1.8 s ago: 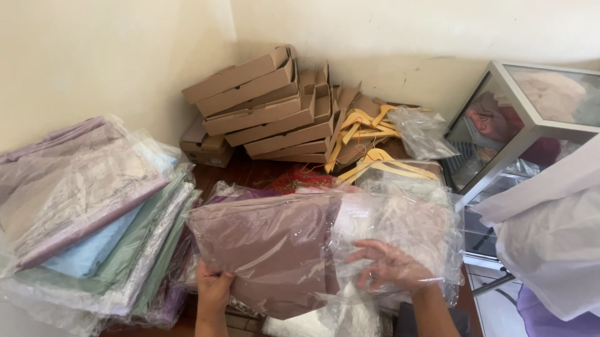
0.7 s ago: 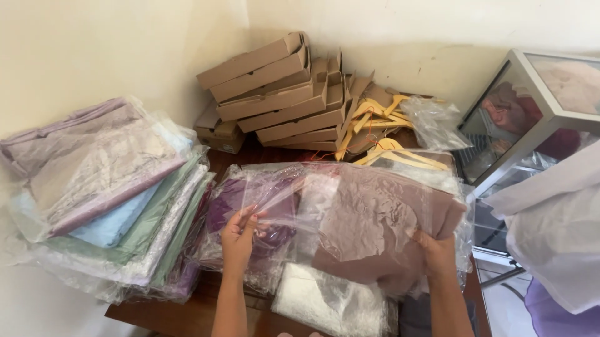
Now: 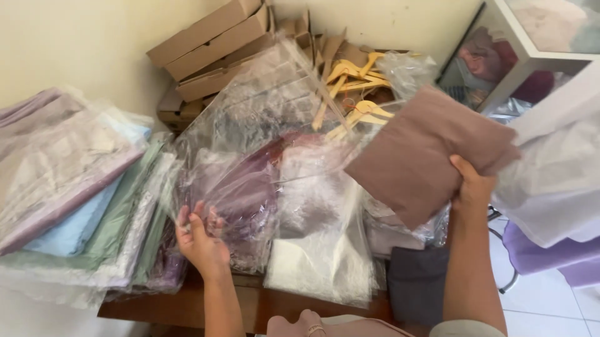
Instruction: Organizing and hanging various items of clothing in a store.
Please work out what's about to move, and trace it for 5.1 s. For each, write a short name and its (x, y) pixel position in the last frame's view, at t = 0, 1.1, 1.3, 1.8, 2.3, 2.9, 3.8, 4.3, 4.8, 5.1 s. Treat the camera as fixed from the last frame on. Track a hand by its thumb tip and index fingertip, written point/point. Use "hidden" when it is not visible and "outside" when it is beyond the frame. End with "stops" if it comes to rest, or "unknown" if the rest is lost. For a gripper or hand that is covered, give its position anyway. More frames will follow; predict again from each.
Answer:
mauve-brown folded garment: (431, 153) (429, 194) (429, 194) (429, 194) (429, 194) (429, 194) (429, 194) (429, 194) (420, 171) (422, 182)
clear plastic garment bag: (262, 150) (377, 154) (388, 160) (391, 184) (399, 204) (336, 227) (324, 239) (328, 228) stops
left hand: (193, 216)/(186, 208) (330, 258)/(311, 224) (329, 256)/(330, 244) (350, 253)/(347, 242) (301, 231)/(307, 227) (260, 266)/(264, 256) (333, 280)/(310, 256) (333, 276)/(303, 251) (337, 246)/(331, 234) (349, 222)/(337, 214)
right hand: (452, 159)/(475, 141) (421, 167)/(411, 157) (415, 170)/(404, 161) (369, 235)/(366, 228) (404, 254)/(402, 246) (368, 270)/(366, 262) (363, 264)/(364, 250) (389, 223)/(381, 200) (391, 215)/(390, 205) (411, 203)/(405, 202)

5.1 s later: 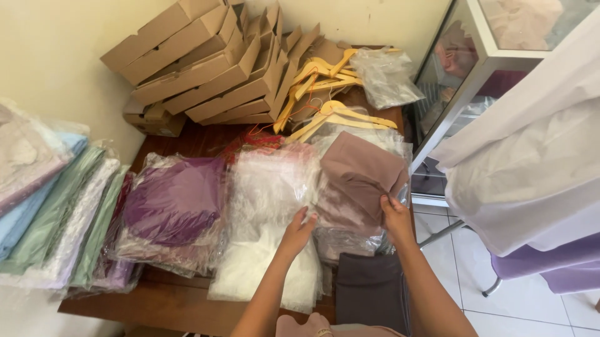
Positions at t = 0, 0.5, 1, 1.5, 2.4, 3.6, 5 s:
mauve-brown folded garment: (363, 178) (431, 165) (398, 148) (338, 174) stops
clear plastic garment bag: (352, 229) (352, 185) (290, 155) (224, 165) (265, 185) (290, 199) (268, 207)
left hand: (314, 216)/(305, 206) (332, 189)/(333, 186) (256, 204)/(263, 168) (183, 247)/(190, 207) (175, 257)/(195, 216) (309, 269)/(312, 263) (303, 271)/(303, 269)
right hand: (381, 196)/(376, 195) (439, 195)/(426, 185) (393, 187)/(391, 183) (338, 176)/(327, 174) (323, 169)/(322, 164) (332, 183)/(331, 179) (309, 268)/(313, 272)

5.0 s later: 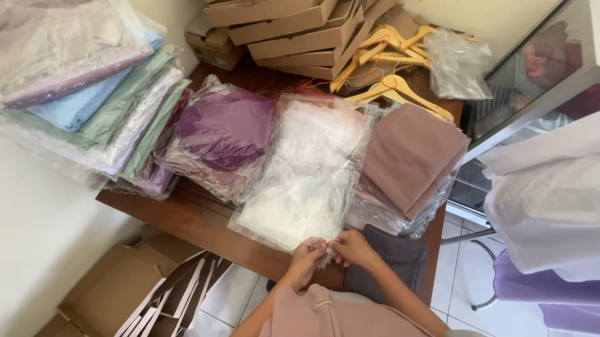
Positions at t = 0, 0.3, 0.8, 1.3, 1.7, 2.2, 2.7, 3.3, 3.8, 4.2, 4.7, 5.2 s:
clear plastic garment bag: (307, 173) (311, 170) (302, 178) (309, 178) (304, 184) (309, 190) (322, 139) stops
purple folded garment: (225, 126) (225, 126) (225, 126) (225, 126) (225, 126) (225, 126) (225, 126) (225, 126) (212, 137) (219, 141) (267, 250) (309, 291)
clear plastic bag of the purple garment: (223, 131) (223, 131) (223, 131) (223, 131) (223, 131) (223, 131) (223, 131) (223, 131) (210, 141) (220, 143) (268, 251) (313, 290)
left hand: (324, 243)/(323, 241) (320, 240)/(320, 238) (283, 232)/(288, 229) (307, 225)/(286, 200) (307, 220)/(282, 202) (319, 224)/(295, 198) (321, 229)/(295, 204) (318, 235)/(293, 209) (311, 238)/(290, 211) (297, 231)/(288, 214) (287, 200)/(302, 188) (293, 215)/(312, 202)
right hand: (329, 243)/(332, 247) (328, 245)/(332, 251) (318, 256)/(327, 262) (336, 247)/(340, 248) (345, 180)/(357, 161) (351, 163)/(365, 169) (295, 194)/(295, 167) (301, 183)/(302, 159) (261, 153)/(263, 157) (276, 143)/(273, 137) (296, 259)/(302, 244) (364, 206)/(370, 182)

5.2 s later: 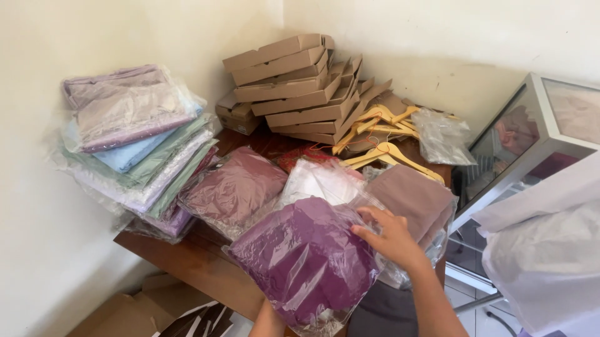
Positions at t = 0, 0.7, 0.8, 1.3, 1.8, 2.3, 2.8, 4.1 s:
purple folded garment: (305, 262) (340, 249) (345, 249) (362, 252) (389, 238) (405, 208) (412, 208) (405, 206)
clear plastic bag of the purple garment: (307, 262) (366, 246) (372, 247) (379, 250) (389, 242) (330, 231) (302, 234) (384, 196)
left hand: (296, 248)/(313, 237) (278, 246)/(307, 245) (274, 251)/(305, 251) (288, 261)/(330, 263) (319, 241)/(330, 238) (270, 248)/(273, 239) (255, 248)/(261, 234) (339, 270)/(339, 261)
right hand: (356, 232)/(361, 211) (413, 221)/(403, 214) (413, 224)/(397, 219) (389, 265)/(372, 234) (416, 230)/(418, 211) (414, 194)/(427, 168) (397, 217)/(405, 213) (429, 199)/(415, 191)

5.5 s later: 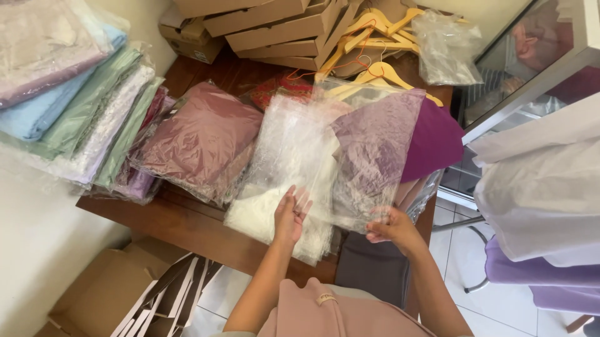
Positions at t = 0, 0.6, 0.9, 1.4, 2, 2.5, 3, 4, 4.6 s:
clear plastic bag of the purple garment: (352, 159) (377, 181) (365, 178) (291, 181) (296, 181) (302, 189) (307, 195) stops
left hand: (292, 195)/(296, 186) (271, 190)/(280, 181) (261, 190)/(273, 181) (220, 211)/(229, 202) (237, 217)/(244, 211) (246, 225)/(252, 219) (259, 230)/(240, 213) (297, 216)/(285, 185) (296, 218)/(286, 187)
right hand: (371, 225)/(371, 212) (378, 251)/(391, 256) (376, 148)/(365, 132) (345, 112)/(352, 102) (300, 209)/(310, 183) (281, 198)/(281, 173) (281, 188)/(280, 165) (298, 178)/(303, 158) (301, 184)/(305, 160)

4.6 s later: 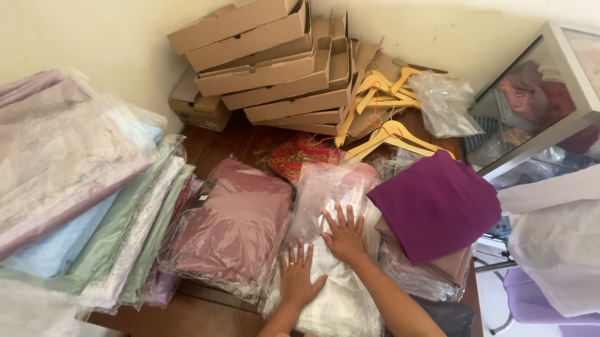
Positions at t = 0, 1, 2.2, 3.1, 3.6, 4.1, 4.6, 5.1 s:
purple folded garment: (435, 204) (435, 204) (435, 204) (435, 204) (435, 204) (435, 204) (432, 189) (425, 175)
wooden clothes hanger: (394, 129) (394, 129) (382, 125) (529, 105) (386, 204) (507, 235) (588, 305) (570, 285)
wooden clothes hanger: (392, 140) (392, 140) (376, 141) (511, 117) (358, 225) (350, 225) (355, 235) (355, 235)
left hand: (325, 276)/(308, 243) (369, 297)/(377, 287) (424, 230)/(415, 201) (435, 224)/(429, 194) (361, 256)/(354, 234) (352, 258)/(340, 236) (435, 217)/(434, 189) (386, 159)/(391, 155)
right hand: (322, 236)/(324, 210) (458, 286)/(458, 274) (391, 148)/(395, 132) (518, 146)/(530, 139) (377, 230)/(380, 222) (477, 252)/(475, 250) (554, 308)/(556, 304) (537, 295)/(535, 290)

